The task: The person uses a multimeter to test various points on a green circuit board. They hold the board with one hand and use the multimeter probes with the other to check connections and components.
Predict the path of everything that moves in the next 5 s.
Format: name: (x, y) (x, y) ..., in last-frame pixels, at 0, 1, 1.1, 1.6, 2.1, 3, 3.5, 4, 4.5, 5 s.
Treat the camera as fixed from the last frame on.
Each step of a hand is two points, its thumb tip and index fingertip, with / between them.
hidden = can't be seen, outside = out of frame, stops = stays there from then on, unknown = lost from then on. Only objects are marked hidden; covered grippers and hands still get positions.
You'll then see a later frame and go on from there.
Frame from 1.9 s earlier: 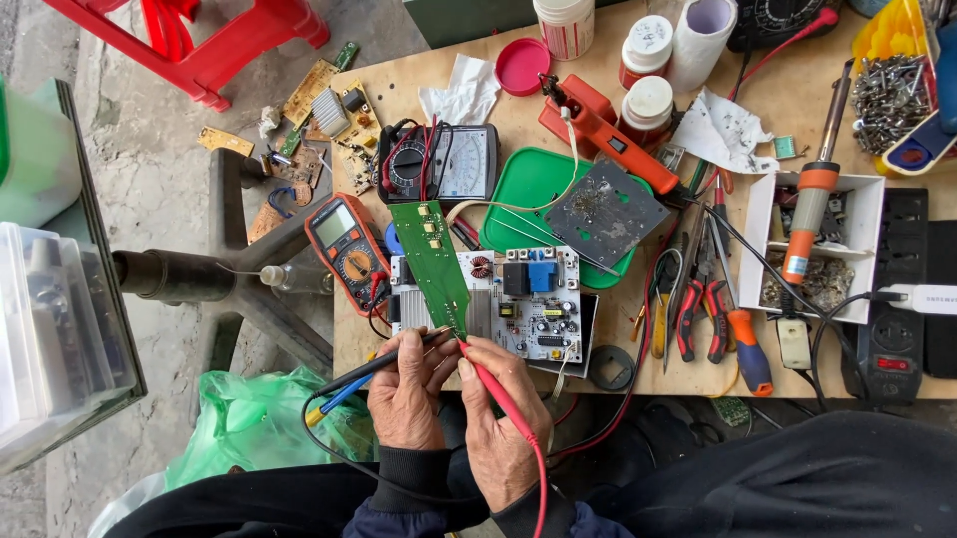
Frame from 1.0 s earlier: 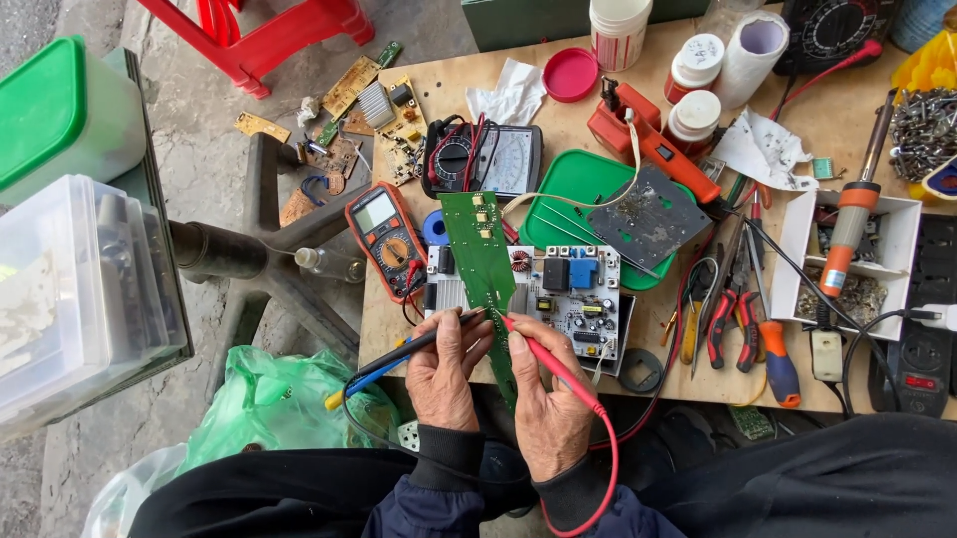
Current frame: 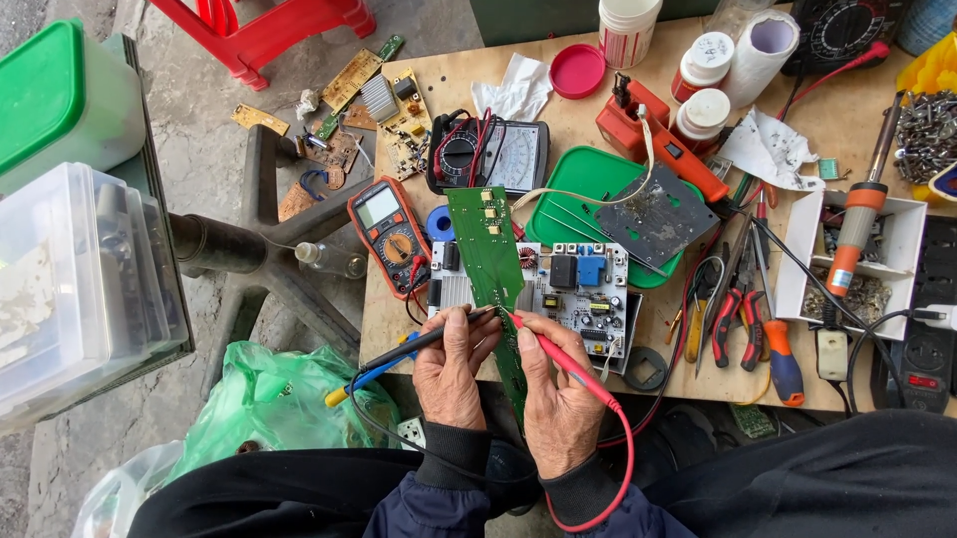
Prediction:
red multimeter probe: (562, 357) (560, 357) (560, 357) (557, 357) (524, 381) (562, 357) stops
right hand: (525, 339)/(521, 325) (522, 338)/(519, 325) (522, 339)/(519, 326) (520, 338)/(518, 324) (499, 345)/(497, 329) (527, 333)/(520, 316) stops

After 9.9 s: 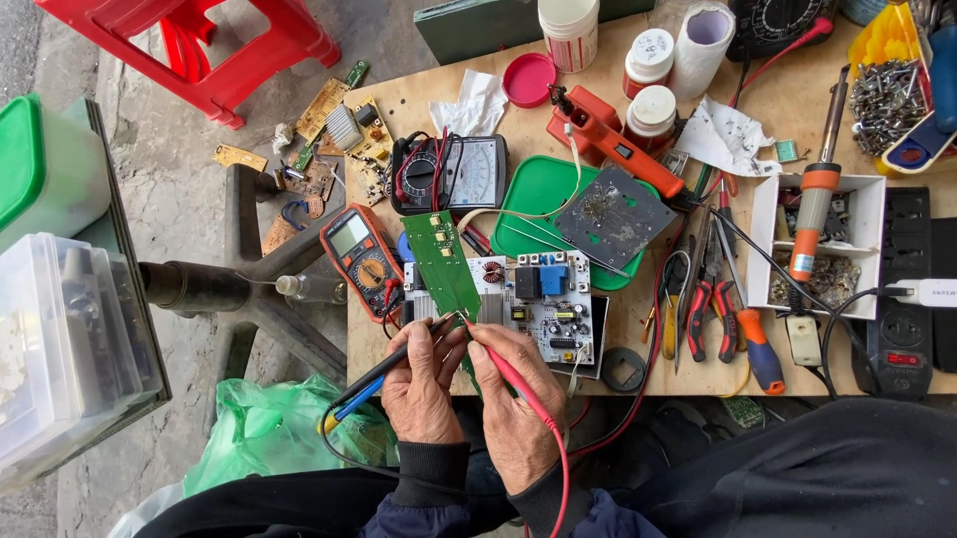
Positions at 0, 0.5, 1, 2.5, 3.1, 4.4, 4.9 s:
red multimeter probe: (513, 377) (498, 382) (498, 381) (493, 376) stops
left hand: (418, 334)/(426, 326) (410, 335)/(418, 331) (404, 337)/(415, 329) stops

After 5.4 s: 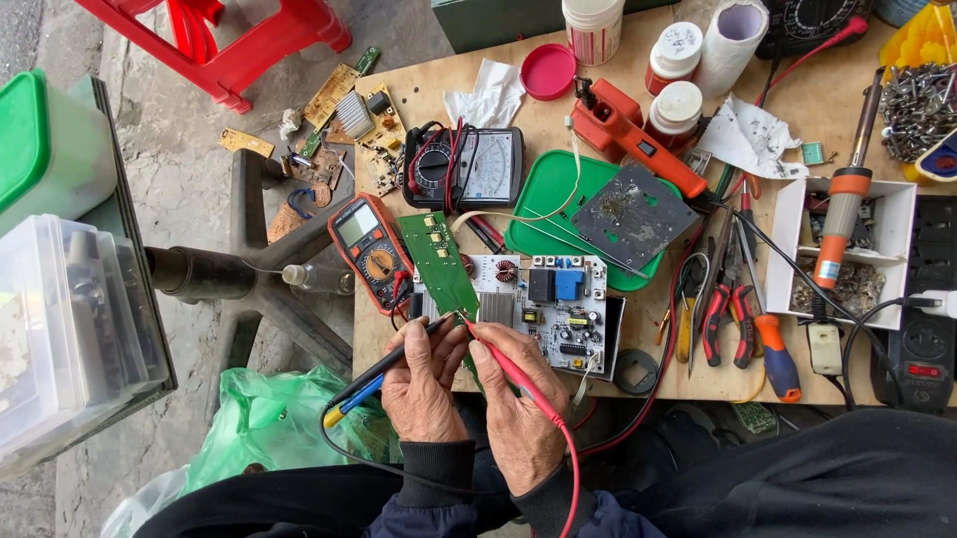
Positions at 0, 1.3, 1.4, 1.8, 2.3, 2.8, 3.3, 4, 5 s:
long green circuit board: (456, 303) (458, 303) (457, 302) (455, 303) (458, 301) (455, 301) (446, 342) (427, 380) (354, 403)
red multimeter probe: (516, 372) (521, 369) (521, 369) (521, 368) (524, 366) (520, 362) (509, 378) (492, 402) (417, 471)
black multimeter probe: (387, 360) (389, 359) (389, 359) (387, 359) (390, 358) (387, 359) (373, 370) (378, 374) (298, 427)
left hand: (415, 331)/(427, 323) (416, 329)/(432, 322) (416, 329)/(430, 322) (414, 330)/(431, 321) (417, 328)/(432, 321) (418, 332)/(429, 320) (402, 340)/(418, 329) (391, 365)/(389, 335) (296, 409)/(382, 391)
right hand: (476, 350)/(473, 331) (483, 347)/(476, 329) (482, 347)/(476, 329) (481, 347)/(475, 329) (483, 343)/(478, 326) (481, 343)/(475, 324) (470, 366)/(468, 338) (430, 381)/(438, 356) (355, 467)/(360, 397)

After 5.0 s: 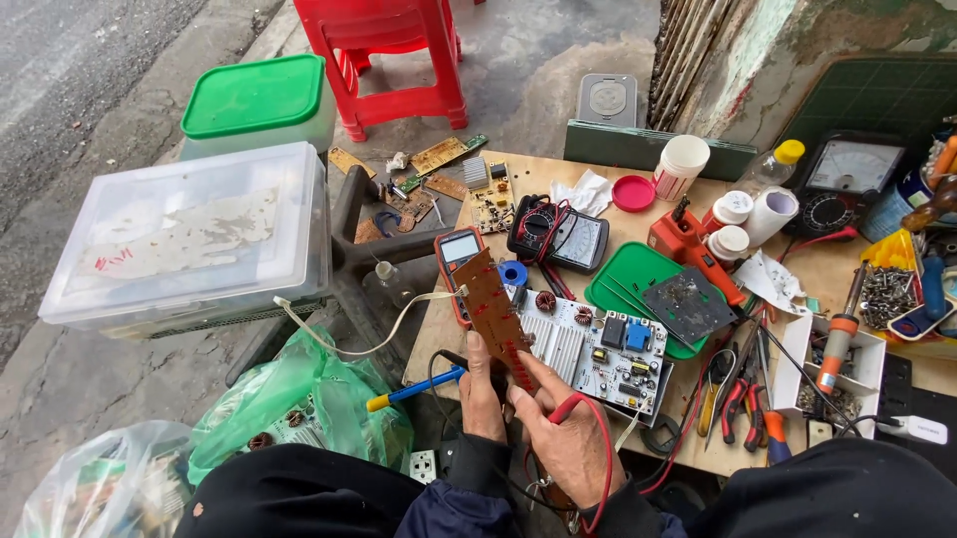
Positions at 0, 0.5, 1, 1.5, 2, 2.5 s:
long green circuit board: (511, 351) (507, 352) (565, 371) (579, 390) stops
red multimeter probe: (562, 409) (562, 409) (617, 390) (694, 387) (664, 330) (651, 314)
black multimeter probe: (456, 359) (451, 357) (504, 327) (530, 343) (480, 328) (500, 315)
left hand: (474, 339)/(522, 354) (466, 338)/(505, 378) (556, 329)/(536, 335) (567, 347)/(555, 339) (524, 319)/(516, 302) (539, 303)/(533, 296)
right hand: (517, 392)/(519, 347) (512, 392)/(516, 347) (564, 366)/(576, 343) (650, 343)/(656, 327) (617, 307)/(623, 299) (612, 296)/(618, 293)

